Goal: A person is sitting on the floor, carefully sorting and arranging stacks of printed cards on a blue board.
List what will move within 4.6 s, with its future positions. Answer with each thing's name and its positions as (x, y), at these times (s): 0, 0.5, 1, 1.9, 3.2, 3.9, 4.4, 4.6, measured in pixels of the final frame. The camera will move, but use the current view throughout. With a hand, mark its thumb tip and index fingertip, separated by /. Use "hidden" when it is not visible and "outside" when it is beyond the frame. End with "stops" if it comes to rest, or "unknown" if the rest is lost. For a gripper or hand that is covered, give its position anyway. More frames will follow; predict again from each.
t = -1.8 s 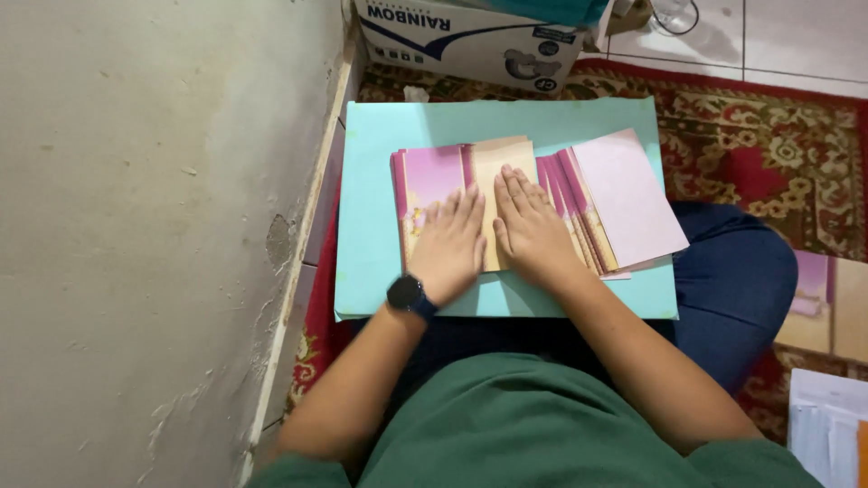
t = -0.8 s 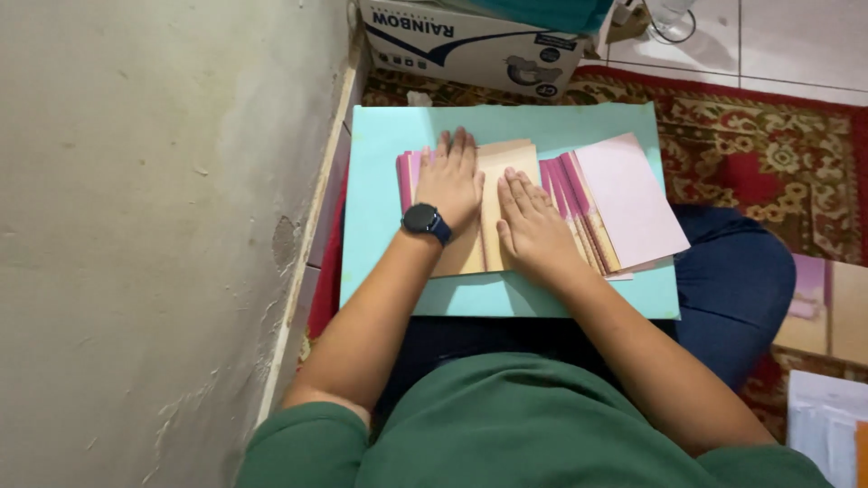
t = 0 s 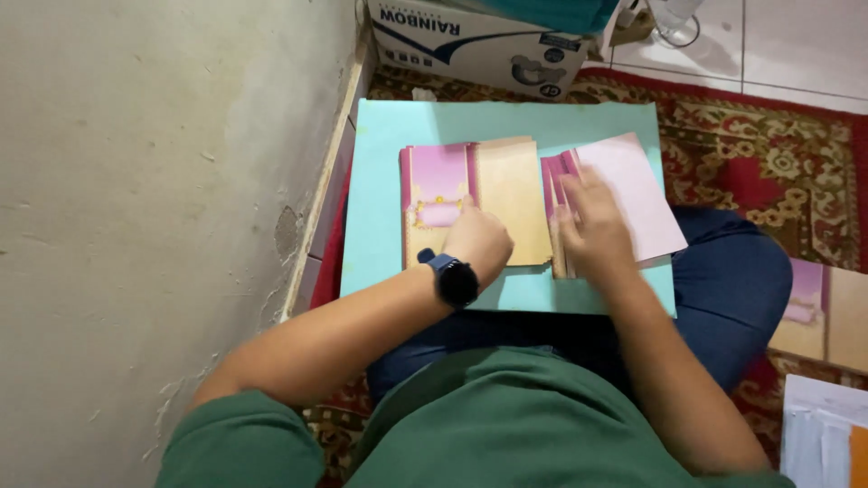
pink and gold printed card: (628, 198) (632, 189) (628, 179) (483, 198) stops
left hand: (497, 242)/(490, 241) (499, 243)/(492, 253) (493, 211)/(494, 190) (427, 211)/(411, 175) (462, 230)/(431, 186) (462, 234)/(436, 187) (462, 234)/(436, 190) (484, 216)/(479, 181)
right hand: (560, 212)/(563, 175) (612, 221)/(667, 191) (642, 209)/(652, 211) (551, 218)/(566, 171) (491, 267)/(513, 209) (493, 235)/(470, 194) (511, 211)/(502, 167) (510, 209)/(503, 165)

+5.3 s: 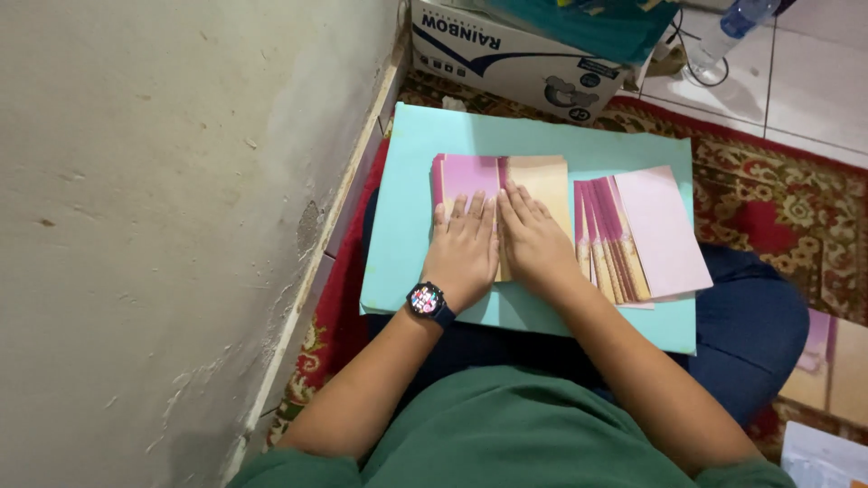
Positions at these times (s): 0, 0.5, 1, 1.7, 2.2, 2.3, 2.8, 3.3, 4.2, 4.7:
pink and gold printed card: (659, 232) (659, 232) (659, 232) (659, 232) (659, 232) (659, 232) (659, 232) (659, 232) (648, 221) (667, 172)
left hand: (495, 240)/(493, 201) (493, 233)/(488, 195) (494, 238)/(487, 201) (519, 209)/(512, 174) (513, 182)/(505, 145) (516, 182)/(504, 146) (499, 239)/(495, 199) (496, 234)/(487, 198) (499, 238)/(489, 202) (490, 238)/(486, 201)
right hand: (507, 237)/(498, 192) (501, 248)/(502, 201) (500, 198)/(510, 158) (526, 232)/(534, 190) (522, 235)/(529, 191) (522, 235)/(532, 190) (497, 201)/(497, 162) (567, 271)/(562, 237) (661, 251)/(682, 215) (748, 223)/(773, 158)

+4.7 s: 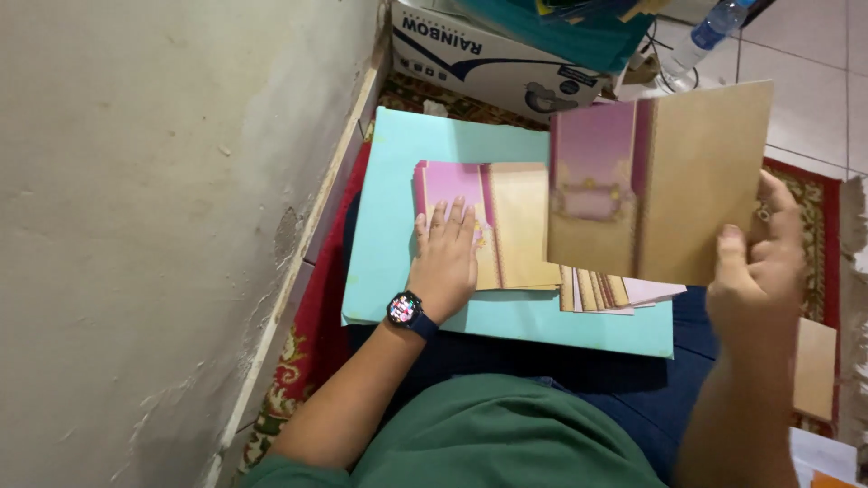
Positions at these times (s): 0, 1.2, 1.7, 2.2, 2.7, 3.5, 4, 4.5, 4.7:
pink and gold printed card: (651, 186) (484, 227) (486, 228) (491, 228) stops
left hand: (474, 247)/(469, 209) (463, 242)/(435, 200) (456, 245)/(443, 201) (457, 247)/(443, 200) (457, 246)/(445, 200) (510, 244)/(508, 203) (507, 209)/(497, 169) (498, 224)/(491, 187) (497, 173)/(486, 139)
right hand: (731, 238)/(756, 172) (491, 260)/(477, 224) (498, 267)/(480, 221) (504, 264)/(493, 220) (502, 217)/(497, 175) (520, 256)/(518, 212) stops

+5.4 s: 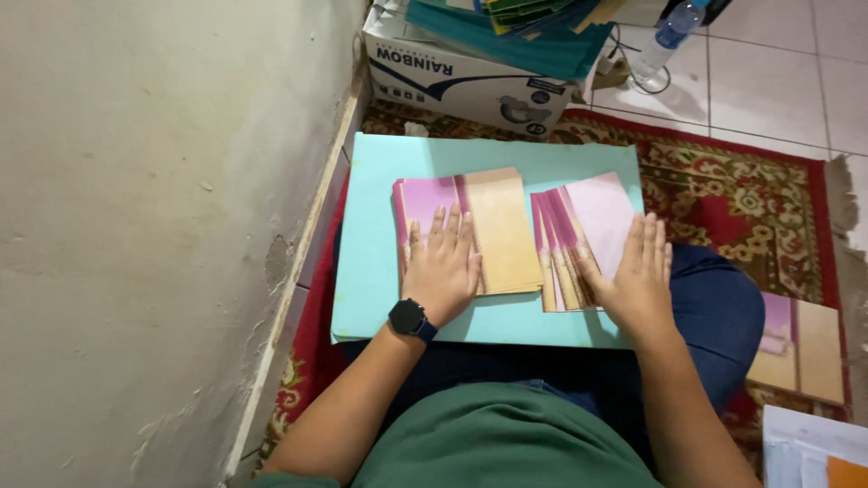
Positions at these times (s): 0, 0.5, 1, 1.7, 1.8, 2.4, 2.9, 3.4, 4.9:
pink and gold printed card: (605, 236) (613, 229) (572, 176) (462, 232) (463, 230) (455, 231) (449, 230) (447, 238) (470, 242)
left hand: (477, 255)/(469, 215) (480, 256)/(472, 215) (426, 233)/(417, 195) (445, 237)/(416, 205) (447, 240)/(417, 203) (457, 248)/(437, 208) (458, 249)/(434, 209) (460, 255)/(439, 214) (492, 245)/(485, 207)
right hand: (578, 262)/(639, 216) (630, 264)/(642, 235) (637, 220)/(657, 180) (524, 254)/(534, 207) (524, 257)/(533, 213) (500, 275)/(497, 236) (465, 255)/(464, 212) (466, 217)/(450, 178) (498, 246)/(497, 205)

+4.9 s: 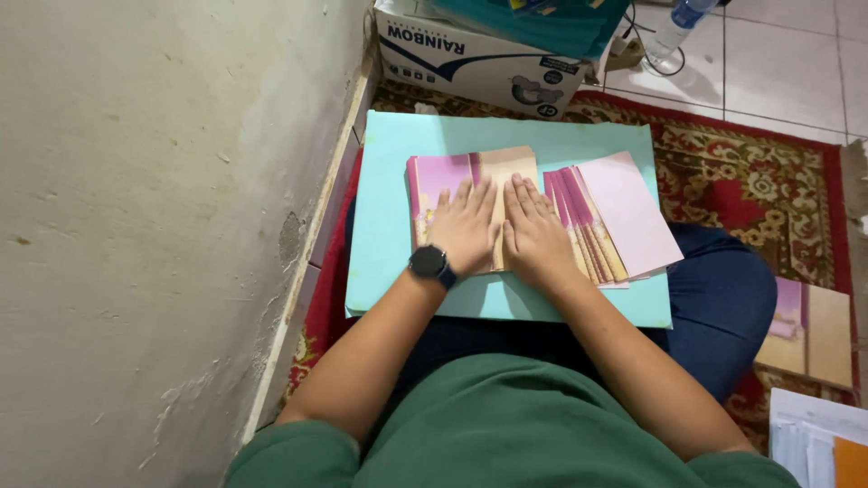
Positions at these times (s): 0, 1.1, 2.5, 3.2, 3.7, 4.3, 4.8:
light blue board: (509, 220) (509, 220) (530, 232) (525, 241) (525, 234) (520, 218) (525, 222)
pink and gold printed card: (481, 213) (496, 244) stops
left hand: (501, 225)/(493, 187) (388, 207)/(355, 177) (377, 216)/(381, 218) (369, 242)/(377, 248) (374, 229)/(379, 231) (369, 193)/(374, 204) (372, 194)/(374, 200)
right hand: (506, 225)/(506, 184) (672, 220)/(665, 211) (678, 240)/(667, 233) (673, 234)/(660, 226) (669, 230)/(657, 225) (657, 217)/(674, 205) (640, 222)/(649, 219)

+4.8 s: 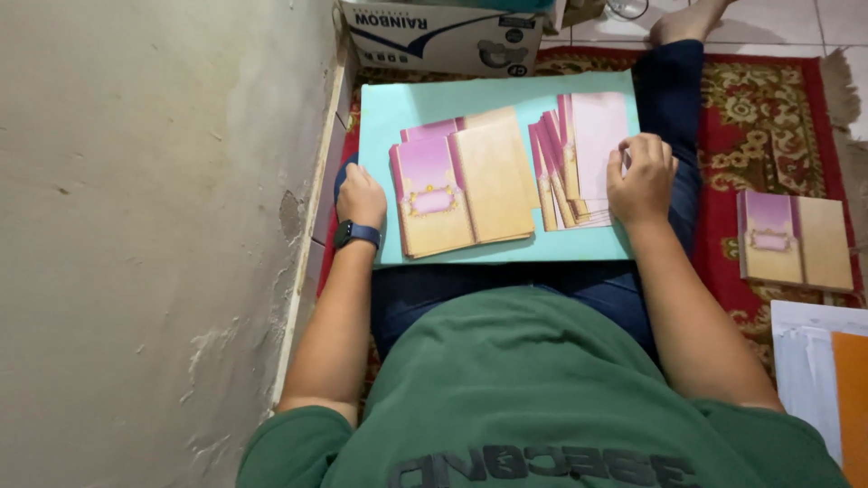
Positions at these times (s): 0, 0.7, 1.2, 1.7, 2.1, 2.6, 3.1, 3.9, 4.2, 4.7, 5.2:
light blue board: (503, 172) (505, 164) (508, 153) (500, 169) stops
pink and gold printed card: (595, 146) (595, 146) (595, 146) (583, 137) (584, 140) (579, 143) (584, 140) (475, 172) (461, 182) (445, 189) (442, 191)
left hand: (359, 168)/(363, 176) (367, 164)/(368, 168) (550, 303)/(538, 292) (472, 198)/(474, 183) (445, 202)/(440, 176) (439, 200)/(436, 178) (433, 208)/(428, 181) (420, 204)/(419, 183) (403, 199)/(394, 171) (422, 208)/(413, 182) (433, 213)/(422, 188)
right hand: (612, 155)/(621, 151) (609, 156)/(618, 150) (613, 146)/(616, 139) (565, 177)/(616, 139) (590, 171)/(623, 132) (579, 177)/(627, 128) (629, 166)/(662, 109) (545, 189)/(550, 192) (532, 198)/(529, 196) (532, 217)/(532, 181) (504, 219)/(499, 199)

